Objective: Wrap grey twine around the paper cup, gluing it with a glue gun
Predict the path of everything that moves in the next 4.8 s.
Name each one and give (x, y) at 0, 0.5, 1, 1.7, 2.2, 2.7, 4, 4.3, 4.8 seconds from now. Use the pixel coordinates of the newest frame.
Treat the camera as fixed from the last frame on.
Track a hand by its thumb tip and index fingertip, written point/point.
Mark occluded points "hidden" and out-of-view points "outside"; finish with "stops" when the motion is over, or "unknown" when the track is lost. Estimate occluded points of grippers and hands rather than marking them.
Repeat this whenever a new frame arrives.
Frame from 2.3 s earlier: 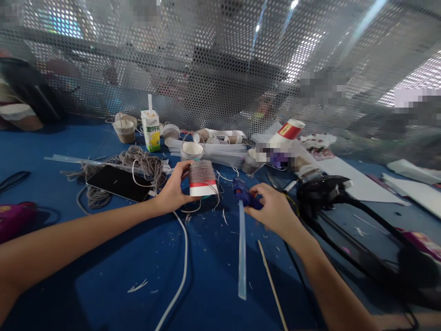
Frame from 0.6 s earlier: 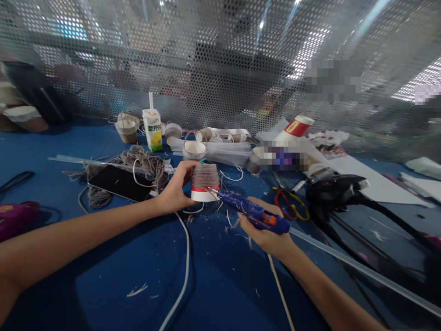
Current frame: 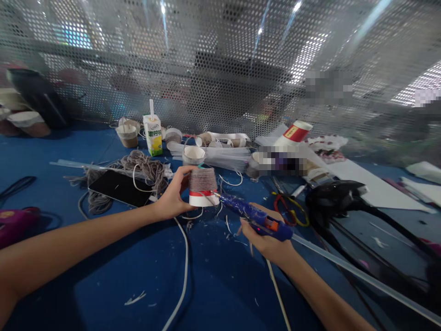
twine-wrapped paper cup with red stripe: (203, 188) (202, 186) (202, 186) (201, 185) (203, 188) (205, 194) (209, 201) (211, 212) (218, 203)
blue hot glue gun: (258, 218) (261, 214) (246, 206) (240, 205) stops
loose strand of grey twine: (221, 203) (221, 203) (221, 203) (212, 199) (226, 192) (215, 204) (237, 206) hidden hidden
left hand: (205, 207)/(199, 172) (203, 205)/(195, 170) (203, 203)/(195, 169) (199, 201)/(194, 169) (202, 207)/(196, 172) (204, 210)/(202, 176) (206, 224)/(206, 180) (206, 232)/(212, 186) (208, 224)/(211, 182)
right hand: (241, 216)/(250, 230) (240, 213)/(254, 228) (237, 209)/(249, 212) (224, 240)/(223, 231) (256, 206)/(247, 212) (232, 228)/(228, 228) (245, 219)/(264, 212) (216, 235)/(232, 190) (223, 218)/(230, 190)

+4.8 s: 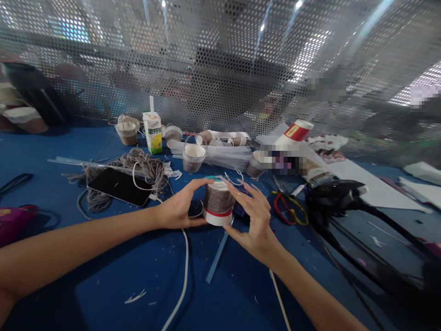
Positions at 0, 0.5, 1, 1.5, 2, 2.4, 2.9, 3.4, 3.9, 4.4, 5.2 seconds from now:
twine-wrapped paper cup with red stripe: (218, 202) (207, 193) (203, 180) (207, 185) (207, 188) (208, 188) (207, 186) (206, 186) (204, 188) (206, 192) (207, 193)
blue hot glue gun: (240, 211) (244, 208) (267, 193) (289, 209) (258, 221) (255, 222) (264, 219) (262, 208) (248, 210) stops
left hand: (208, 223)/(212, 181) (202, 210)/(206, 172) (200, 201)/(192, 173) (199, 206)/(198, 166) (200, 207)/(203, 168) (200, 206)/(205, 170) (200, 207)/(199, 169) (199, 208)/(197, 167) (200, 208)/(203, 168) (199, 211)/(204, 172) (204, 213)/(206, 173)
right hand: (224, 217)/(230, 189) (243, 220)/(251, 200) (257, 200)/(265, 198) (253, 208)/(256, 221) (242, 220)/(243, 233) (243, 223)/(247, 237) (247, 220)/(256, 234) (249, 211)/(258, 223) (246, 210)/(250, 192) (235, 228)/(230, 222) (230, 232)/(230, 231)

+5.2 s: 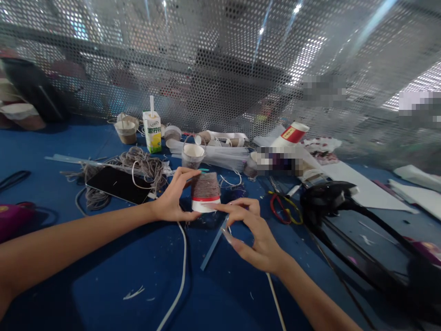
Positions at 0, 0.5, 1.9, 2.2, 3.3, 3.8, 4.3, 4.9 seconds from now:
twine-wrapped paper cup with red stripe: (206, 192) (206, 194) (190, 166) (194, 170) (202, 182) (203, 187) stops
blue hot glue gun: (237, 197) (237, 197) (237, 197) (237, 197) (271, 199) (245, 211) (250, 211) (260, 205)
loose strand of grey twine: (217, 207) (235, 186) (211, 215) (215, 201) stops
left hand: (202, 211)/(205, 172) (200, 217)/(203, 171) (188, 183)/(178, 150) (190, 188)/(181, 154) (194, 199)/(199, 163) (197, 201)/(205, 168) (196, 201)/(205, 168) (194, 200)/(201, 166)
right hand: (228, 230)/(228, 229) (239, 216)/(254, 196) (249, 265)/(236, 247) (245, 220)/(253, 197) (250, 208)/(250, 211) (232, 215)/(235, 225) (234, 215)/(237, 223) (247, 212)/(241, 216)

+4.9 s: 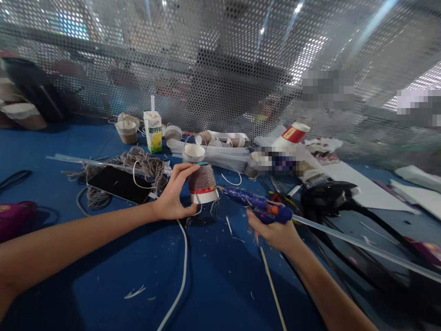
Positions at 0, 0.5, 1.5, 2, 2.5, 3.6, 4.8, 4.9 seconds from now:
twine-wrapped paper cup with red stripe: (203, 185) (204, 186) (204, 173) (191, 124) hidden (209, 195) (198, 184) (196, 184)
blue hot glue gun: (260, 205) (262, 200) (245, 202) (242, 204) stops
loose strand of grey twine: (198, 206) (198, 206) (203, 204) (171, 190) hidden (235, 177) (214, 191) (216, 192)
left hand: (195, 200)/(202, 166) (195, 202)/(201, 167) (192, 187)/(189, 144) (155, 106)/(201, 120) unknown
right hand: (248, 212)/(241, 216) (251, 208)/(243, 211) (242, 199)/(254, 192) (237, 202)/(255, 195) (254, 190)/(254, 179) (257, 176)/(255, 182) (228, 213)/(216, 204) (234, 209)/(222, 202)

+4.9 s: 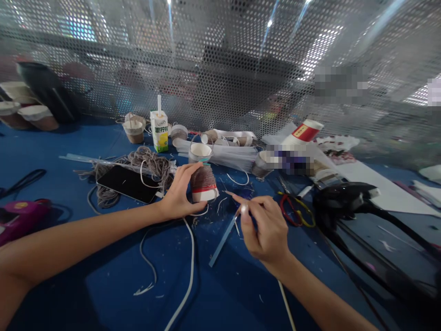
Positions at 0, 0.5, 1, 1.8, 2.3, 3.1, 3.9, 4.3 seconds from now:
twine-wrapped paper cup with red stripe: (203, 184) (207, 188) (207, 191) (206, 188) (211, 192) (213, 192) stops
loose strand of grey twine: (223, 193) (220, 200) (217, 206) (233, 190) (226, 204) (230, 204) (230, 198) (235, 195)
left hand: (204, 197)/(205, 164) (207, 205)/(209, 168) (208, 208)/(211, 171) (207, 205)/(208, 168) (212, 206)/(215, 170) (210, 212)/(216, 168) (209, 211)/(211, 169) (207, 209)/(210, 166)
right hand: (243, 211)/(230, 203) (239, 210)/(228, 221) (240, 219)/(216, 209) (274, 204)/(255, 199) (228, 207)/(230, 202) (233, 208)/(233, 215) (264, 208)/(246, 216) (280, 195)/(263, 210)

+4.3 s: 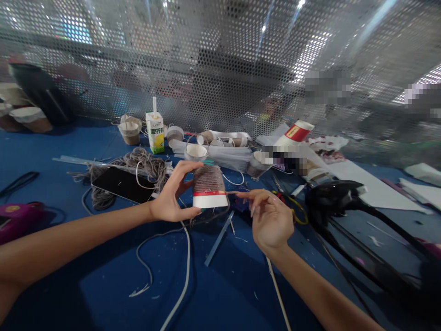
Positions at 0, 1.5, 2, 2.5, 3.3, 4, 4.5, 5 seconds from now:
twine-wrapped paper cup with red stripe: (209, 188) (208, 183) (207, 183) (208, 184) (209, 186) (212, 189) (210, 187) (218, 201)
loose strand of grey twine: (229, 194) (222, 196) (224, 196) (220, 195) (163, 238) stops
left hand: (202, 208)/(205, 166) (197, 203)/(196, 170) (198, 204)/(195, 170) (200, 203)/(195, 171) (201, 204)/(197, 172) (203, 206)/(202, 174) (199, 205)/(201, 167) (205, 222)/(212, 180)
right hand: (272, 193)/(257, 208) (250, 206)/(246, 209) (252, 209)/(248, 203) (245, 219)/(238, 216) unknown

